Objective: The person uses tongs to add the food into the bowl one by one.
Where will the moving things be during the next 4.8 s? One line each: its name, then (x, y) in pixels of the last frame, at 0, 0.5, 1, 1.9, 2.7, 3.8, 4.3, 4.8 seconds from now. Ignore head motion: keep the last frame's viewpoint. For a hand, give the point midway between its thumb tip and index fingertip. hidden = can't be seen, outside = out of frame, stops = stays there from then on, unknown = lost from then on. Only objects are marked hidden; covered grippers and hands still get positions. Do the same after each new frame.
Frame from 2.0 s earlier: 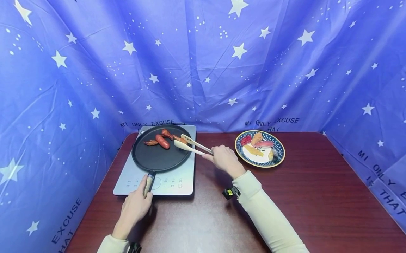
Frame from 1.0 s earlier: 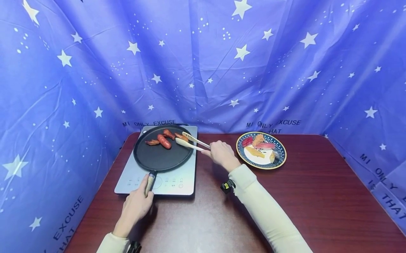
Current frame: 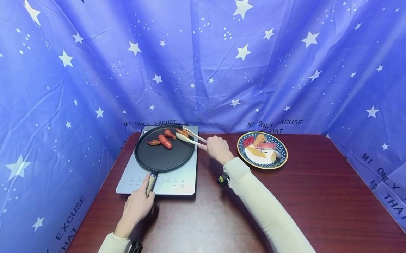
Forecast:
cream kitchen tongs: (193, 138) (191, 136) (189, 136) (185, 137) (183, 135) (183, 135) (196, 131) (225, 136)
brown roasted chicken piece: (182, 133) (181, 131) (179, 131) (175, 131) (173, 130) (176, 133) stops
right hand: (210, 148) (207, 145) (204, 145) (201, 146) (199, 144) (201, 144) (215, 140) (247, 146)

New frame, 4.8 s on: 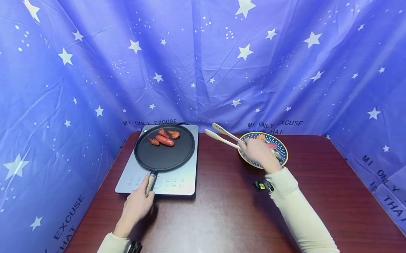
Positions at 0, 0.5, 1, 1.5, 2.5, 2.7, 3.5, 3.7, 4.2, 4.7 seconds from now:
cream kitchen tongs: (226, 136) (246, 146) (262, 154) (270, 158) (270, 159) (269, 159) (270, 158) stops
flat yellow food slice: (257, 152) (257, 152) (257, 152) (257, 152) (256, 151) (255, 150) (252, 148) (252, 147) stops
right hand: (248, 146) (268, 155) (283, 166) (289, 168) (289, 175) (289, 175) (289, 173) stops

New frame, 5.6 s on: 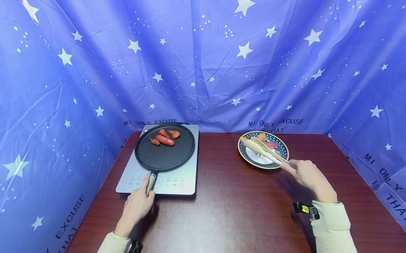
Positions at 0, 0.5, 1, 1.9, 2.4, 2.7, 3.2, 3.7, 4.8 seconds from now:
cream kitchen tongs: (269, 153) (261, 151) (249, 148) (230, 145) (216, 147) (208, 151) (200, 154) (193, 156) (181, 158)
flat yellow food slice: (249, 142) (241, 139) (229, 138) (209, 135) (195, 139) (187, 143) (179, 146) (173, 151) (165, 153)
right hand: (291, 169) (285, 166) (273, 164) (254, 161) (240, 163) (232, 165) (222, 167) (215, 168) (203, 169)

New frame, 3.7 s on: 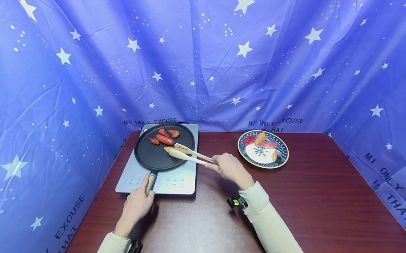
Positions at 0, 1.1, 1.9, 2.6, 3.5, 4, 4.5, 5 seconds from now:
cream kitchen tongs: (192, 156) (181, 157) (177, 156) (172, 155) (167, 152) (165, 151) (163, 150) (162, 148)
flat yellow food slice: (173, 150) (164, 153) (162, 153) (159, 151) (155, 149) (154, 148) (152, 148) (151, 147)
right hand: (215, 168) (203, 169) (198, 167) (191, 165) (186, 162) (183, 161) (180, 160) (179, 159)

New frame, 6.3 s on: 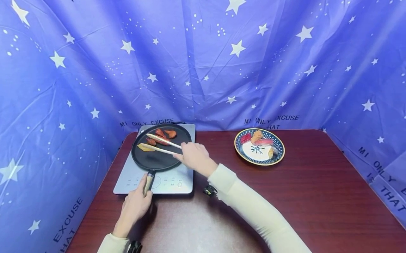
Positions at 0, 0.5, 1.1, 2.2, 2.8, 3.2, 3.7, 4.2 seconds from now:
cream kitchen tongs: (164, 145) (196, 139) (226, 139) (256, 142) (260, 147) (266, 149) (269, 146) (265, 143)
right hand: (185, 154) (216, 152) (245, 153) (272, 156) (279, 158) (284, 165) (287, 161) (281, 156)

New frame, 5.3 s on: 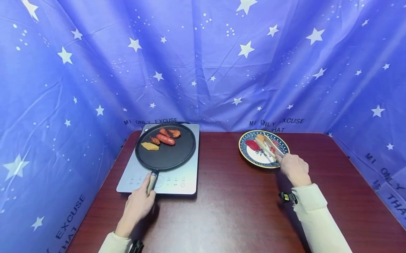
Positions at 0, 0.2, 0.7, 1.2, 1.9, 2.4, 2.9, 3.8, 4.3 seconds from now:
cream kitchen tongs: (270, 149) (270, 149) (270, 149) (271, 149) (271, 147) (269, 144) (271, 145) (258, 144) (243, 140)
orange breaded fried piece: (262, 140) (262, 140) (262, 139) (262, 138) (260, 133) (256, 130) (258, 131) (244, 128) (228, 126)
right hand: (288, 162) (289, 162) (286, 163) (288, 164) (288, 162) (288, 161) (290, 162) (279, 160) (266, 158)

